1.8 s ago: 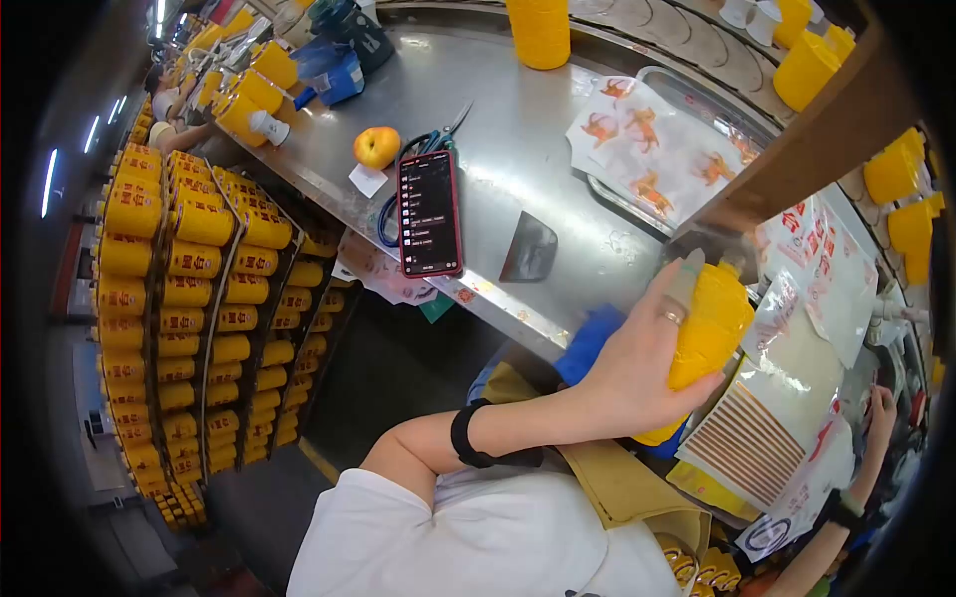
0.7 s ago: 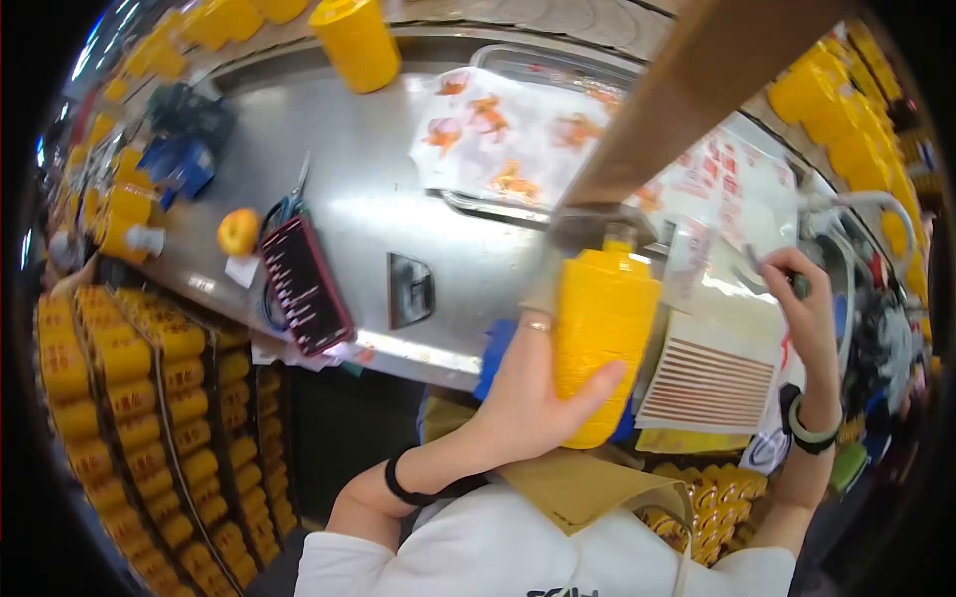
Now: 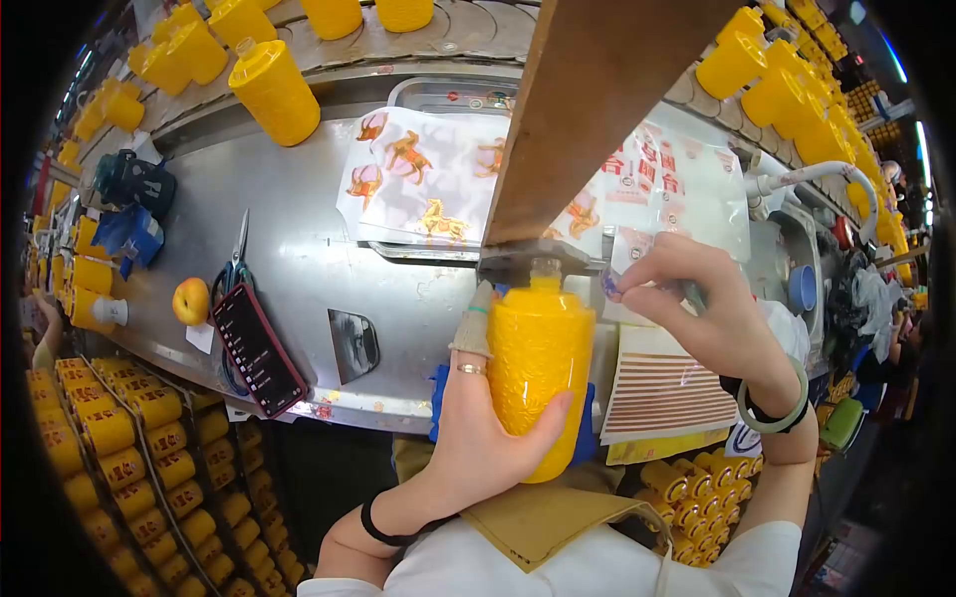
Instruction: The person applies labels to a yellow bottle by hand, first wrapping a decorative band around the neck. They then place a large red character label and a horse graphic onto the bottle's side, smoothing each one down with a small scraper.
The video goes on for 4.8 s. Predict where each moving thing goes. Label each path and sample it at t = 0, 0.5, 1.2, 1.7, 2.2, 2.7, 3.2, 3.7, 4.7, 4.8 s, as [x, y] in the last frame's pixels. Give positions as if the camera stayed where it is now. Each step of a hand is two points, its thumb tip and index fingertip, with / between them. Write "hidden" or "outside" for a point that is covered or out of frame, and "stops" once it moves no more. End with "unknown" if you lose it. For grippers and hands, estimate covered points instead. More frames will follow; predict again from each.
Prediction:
purple patterned decorative band: [611, 284] [566, 290] [559, 302] [553, 314] [549, 298] [561, 297] [565, 304] [572, 290] [636, 252] [613, 275]
small green scraper: [692, 296] [669, 287] [633, 275] [628, 280] [651, 275] [642, 266] [639, 270] [656, 259] [699, 257] [709, 248]
left hand: [574, 401]/[513, 309] [579, 392]/[484, 288] [537, 357]/[500, 234] [530, 310]/[509, 261] [513, 310]/[483, 236] [559, 353]/[530, 290] [569, 359]/[538, 295] [564, 356]/[533, 293] [604, 343]/[558, 259] [587, 339]/[553, 249]
right hand: [635, 298]/[629, 290] [586, 297]/[577, 298] [578, 297]/[564, 303] [575, 309]/[555, 310] [593, 289]/[598, 286] [594, 293]/[596, 281] [595, 298]/[596, 287] [615, 280]/[623, 273] [607, 266]/[650, 250] [623, 255]/[660, 244]

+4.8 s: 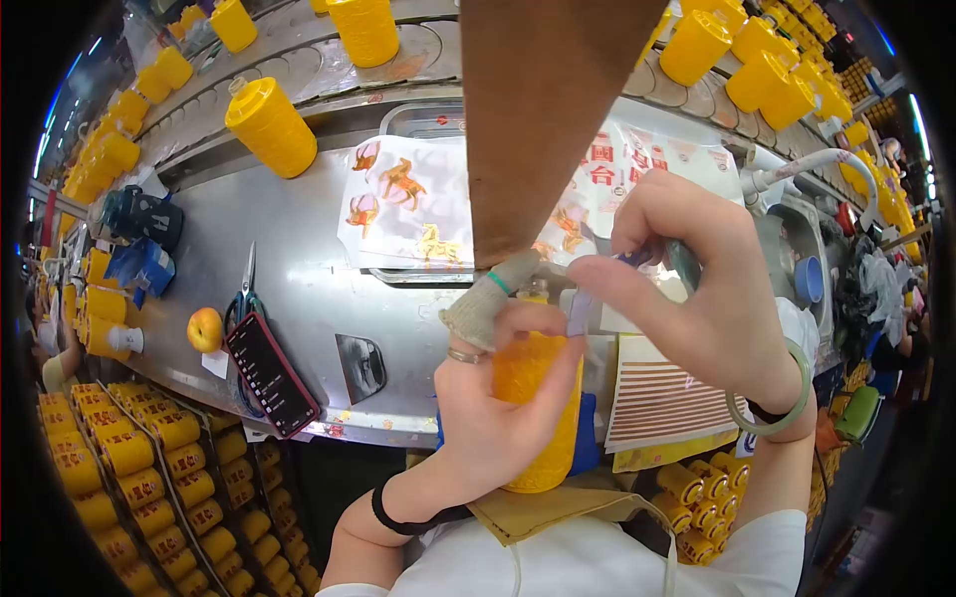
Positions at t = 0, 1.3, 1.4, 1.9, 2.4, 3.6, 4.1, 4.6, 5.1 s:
purple patterned decorative band: [589, 296] [564, 300] [529, 315] [530, 319] [534, 321] [541, 322] stops
small green scraper: [681, 264] [652, 302] [617, 308] [603, 298] [603, 293] [641, 367] [649, 354] [638, 362] [628, 371]
left hand: [571, 357]/[530, 274] [531, 396]/[483, 331] [533, 395]/[488, 331] [560, 383]/[512, 315] [557, 379]/[522, 318] [535, 388]/[506, 324] [543, 411]/[503, 327] [542, 401]/[510, 324] [561, 401]/[534, 332]
right hand: [594, 277]/[632, 264] [590, 310]/[607, 311] [559, 319]/[584, 317] [552, 320]/[578, 316] [553, 323]/[580, 319] [585, 349]/[583, 311] [599, 342]/[593, 314] [588, 351]/[583, 321] [576, 358]/[566, 324]

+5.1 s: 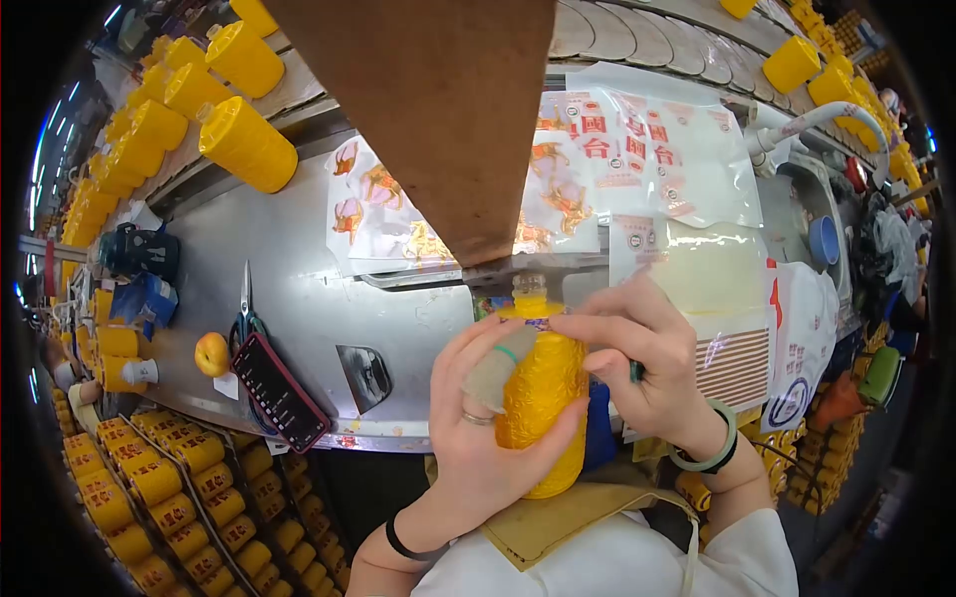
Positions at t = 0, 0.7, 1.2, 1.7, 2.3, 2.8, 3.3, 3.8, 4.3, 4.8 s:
purple patterned decorative band: [536, 322] [538, 323] [537, 324] [525, 324] [537, 324] [537, 325] [536, 326] [536, 325] [557, 322] [553, 318]
small green scraper: [635, 370] [639, 364] [634, 365] [644, 362] [644, 364] [633, 378] [632, 378] [634, 378] [630, 445] [627, 426]
left hand: [565, 403]/[526, 335] [563, 400]/[521, 335] [573, 399]/[530, 333] [539, 406]/[488, 325] [548, 405]/[495, 326] [548, 404]/[519, 338] [547, 405]/[517, 338] [495, 417]/[497, 322] [394, 353]/[473, 304] [387, 326]/[481, 301]
right hand: [575, 359]/[562, 323] [578, 357]/[570, 323] [571, 360]/[559, 321] [577, 351]/[568, 313] [583, 352]/[577, 312] [578, 368]/[564, 322] [574, 371]/[560, 324] [577, 368]/[561, 323] [577, 463]/[611, 354] [578, 443]/[566, 384]

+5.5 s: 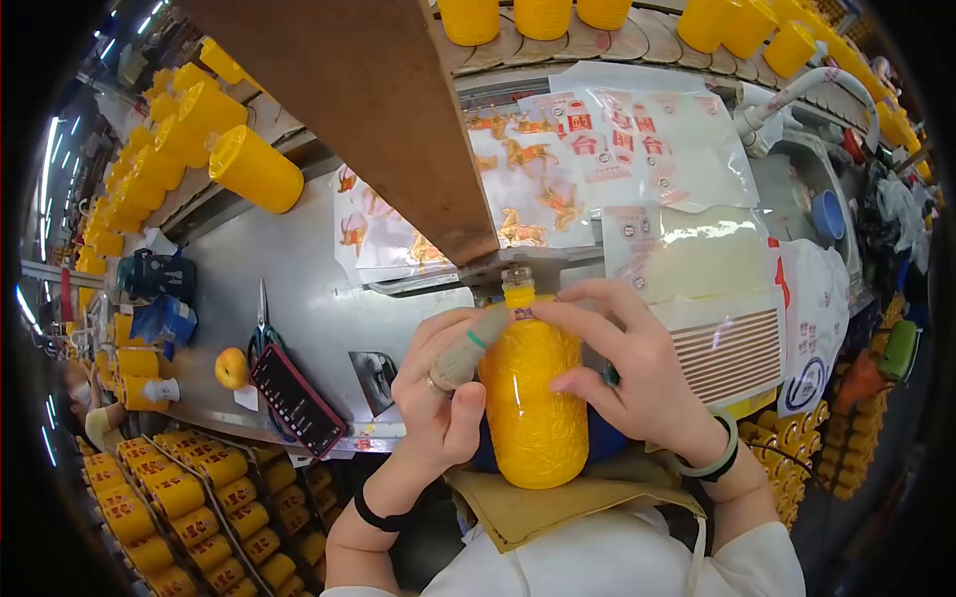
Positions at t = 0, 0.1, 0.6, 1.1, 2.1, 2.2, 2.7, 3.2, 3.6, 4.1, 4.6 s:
purple patterned decorative band: [524, 313] [524, 312] [549, 304] [550, 305] [542, 310] [544, 308] hidden hidden hidden hidden [519, 311]
small green scraper: [611, 375] [611, 371] [594, 455] [588, 481] [598, 455] hidden hidden hidden hidden hidden hidden
left hand: [489, 387]/[497, 318] [488, 383]/[497, 318] [447, 338]/[478, 288] [441, 321]/[484, 289] [410, 326]/[466, 294] [417, 318]/[479, 296] [485, 319]/[493, 319] [521, 332]/[512, 328] [443, 315]/[485, 309] [462, 316]/[504, 295] [425, 315]/[475, 294]
right hand: [547, 388]/[548, 303] [546, 381]/[544, 304] [559, 477]/[580, 369] [584, 454]/[574, 384] [569, 451]/[587, 369] [562, 454]/[589, 361] [573, 455]/[567, 382] [584, 451]/[559, 393] [548, 441]/[588, 355] [569, 437]/[581, 365] [589, 456]/[582, 389]

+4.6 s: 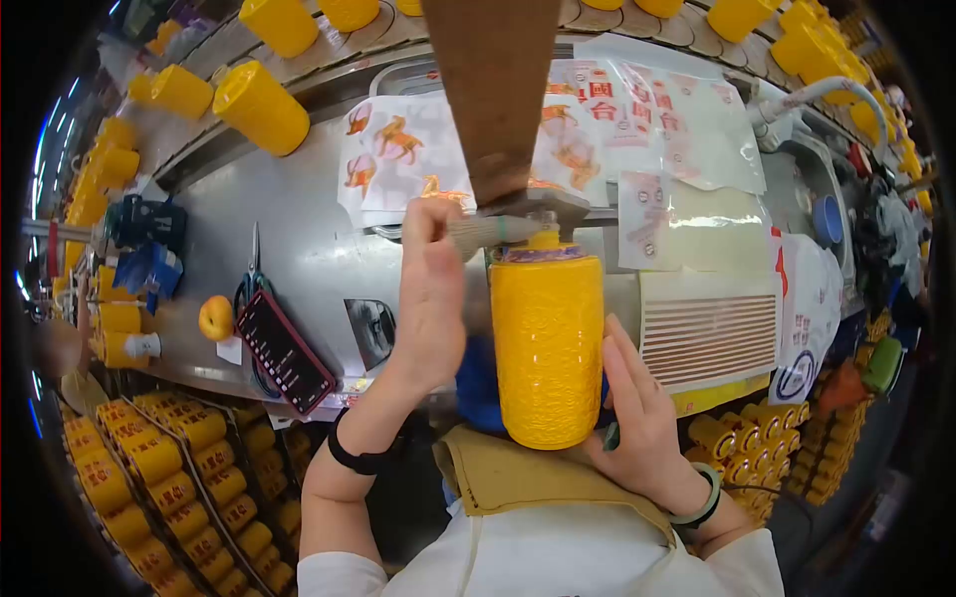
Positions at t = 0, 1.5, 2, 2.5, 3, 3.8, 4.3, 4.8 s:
purple patterned decorative band: [544, 255] [551, 254] [549, 246] [546, 241] [541, 235] [547, 244] stops
thin gold decal strip: hidden hidden hidden [704, 305] [690, 264] [565, 448] [564, 436] [556, 438]
small green scraper: hidden hidden [721, 352] [720, 274] [733, 265] [650, 463] [645, 439] [645, 439]
left hand: [453, 244]/[498, 233] [542, 441]/[466, 292] [559, 420]/[495, 339] [559, 417]/[498, 336] [540, 407]/[494, 346] [562, 426]/[495, 348] [543, 440]/[494, 356] [528, 440]/[481, 361]
right hand: [597, 419]/[600, 344] [665, 383]/[685, 333] [694, 343]/[699, 321] [690, 291]/[702, 264] [706, 267]/[709, 261] [590, 465]/[594, 458] [589, 441]/[594, 435] unknown

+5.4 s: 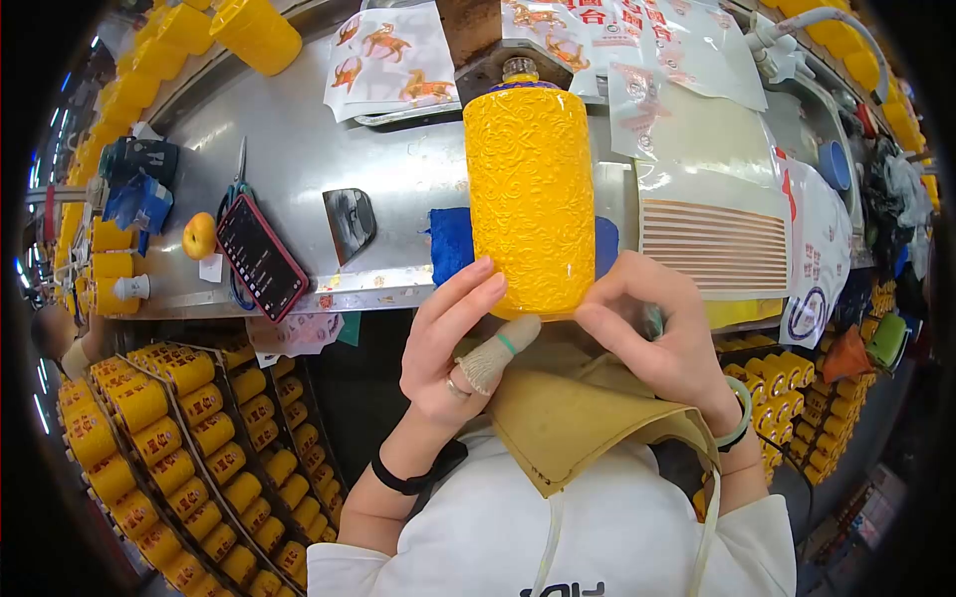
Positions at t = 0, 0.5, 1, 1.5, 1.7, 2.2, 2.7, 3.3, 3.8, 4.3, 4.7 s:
small green scraper: [653, 319] [659, 318] [668, 311] [676, 307] [670, 313] stops
left hand: [520, 334]/[495, 284] [518, 320]/[542, 315] [516, 313]/[524, 303] [517, 315]/[541, 314] [519, 310]/[507, 282] [526, 315]/[544, 308] [537, 315]/[557, 305] [532, 313]/[551, 310] [520, 316]/[536, 308] [522, 312]/[539, 307] [514, 313]/[514, 300]
right hand: [586, 320]/[589, 314] [592, 317]/[596, 312] [607, 310]/[608, 305] [615, 305]/[617, 303] [606, 309]/[610, 306] [603, 310]/[608, 305] [606, 310]/[611, 305] [599, 309]/[604, 305] [601, 311]/[606, 306] stops

